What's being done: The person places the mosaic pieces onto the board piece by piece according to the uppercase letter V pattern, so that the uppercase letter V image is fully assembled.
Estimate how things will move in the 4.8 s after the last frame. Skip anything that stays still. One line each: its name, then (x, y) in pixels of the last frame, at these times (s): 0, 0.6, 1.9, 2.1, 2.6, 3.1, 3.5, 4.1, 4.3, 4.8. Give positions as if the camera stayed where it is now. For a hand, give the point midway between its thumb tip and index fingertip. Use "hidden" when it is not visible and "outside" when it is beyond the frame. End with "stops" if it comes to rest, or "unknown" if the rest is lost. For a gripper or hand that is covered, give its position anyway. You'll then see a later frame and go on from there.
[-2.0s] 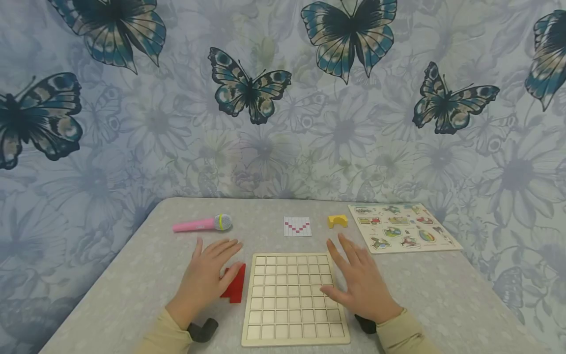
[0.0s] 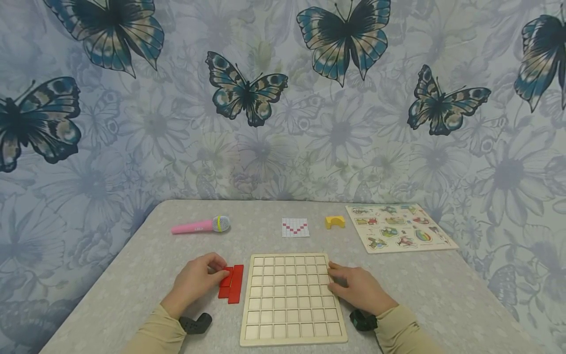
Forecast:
red square mosaic tile: (229, 271) (229, 266) (292, 309) (292, 310) (293, 313) stops
left hand: (219, 271) (219, 265) (280, 305) (280, 306) (283, 309) (283, 307) (284, 309) (286, 319) stops

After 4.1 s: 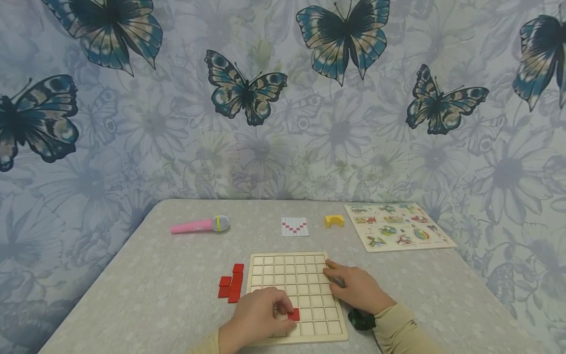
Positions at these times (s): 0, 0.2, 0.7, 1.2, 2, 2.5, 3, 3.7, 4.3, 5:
red square mosaic tile: (238, 267) (238, 267) (238, 267) (239, 268) (240, 268) (240, 267) (240, 267) (241, 266) (256, 275) (279, 295)
left hand: (287, 318) (287, 317) (287, 318) (253, 275) (231, 265) (231, 266) (230, 265) (231, 260) (247, 270) (270, 290)

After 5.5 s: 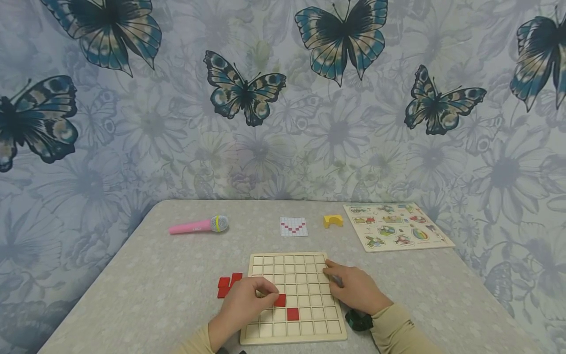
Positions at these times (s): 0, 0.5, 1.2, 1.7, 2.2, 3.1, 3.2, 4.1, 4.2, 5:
left hand: (270, 295) (271, 295) (272, 298) (273, 299) (273, 299) (225, 263) (224, 266) (228, 276) stops

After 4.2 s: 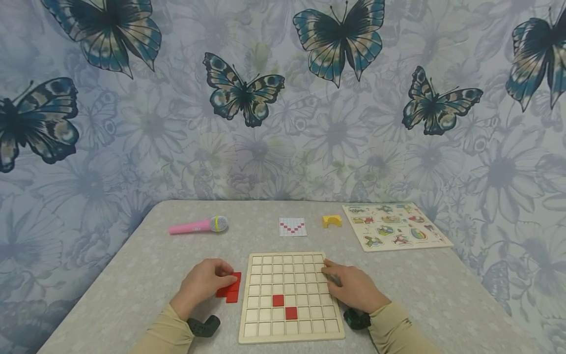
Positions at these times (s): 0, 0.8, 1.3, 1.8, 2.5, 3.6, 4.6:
red square mosaic tile: (237, 276) (237, 275) (237, 275) (237, 275) (238, 272) (264, 284) (267, 288)
left hand: (227, 276) (227, 275) (226, 275) (226, 274) (228, 270) (254, 281) (258, 285)

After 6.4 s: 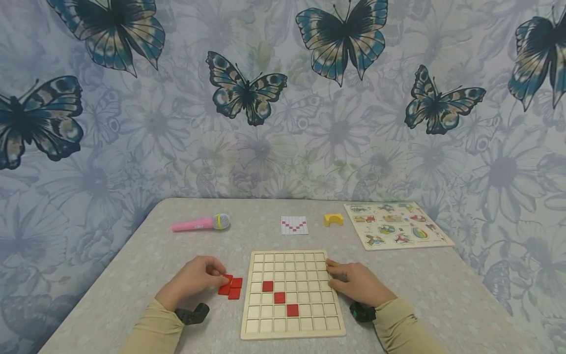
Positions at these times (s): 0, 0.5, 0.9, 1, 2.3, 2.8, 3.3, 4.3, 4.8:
red square mosaic tile: (227, 279) (228, 279) (227, 279) (227, 278) (244, 269) (253, 272) (257, 275) stops
left hand: (219, 277) (219, 278) (219, 278) (219, 278) (235, 265) (244, 268) (247, 272) stops

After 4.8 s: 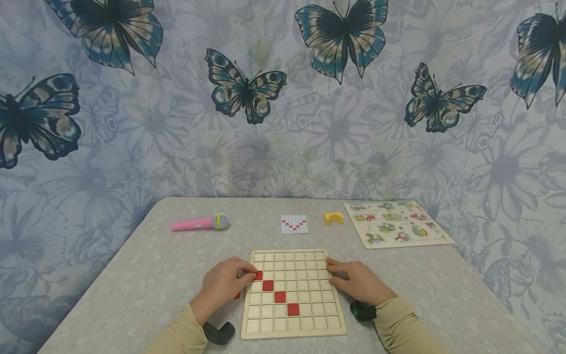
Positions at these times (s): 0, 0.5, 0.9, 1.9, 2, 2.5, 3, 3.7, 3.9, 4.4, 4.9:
red square mosaic tile: (224, 289) (224, 289) (225, 288) (226, 274) (227, 272) (232, 271) (261, 287) (301, 293) (304, 294) stops
left hand: (249, 274) (225, 271) (217, 284) (217, 275) (218, 274) (224, 273) (253, 290) (292, 295) (295, 295) stops

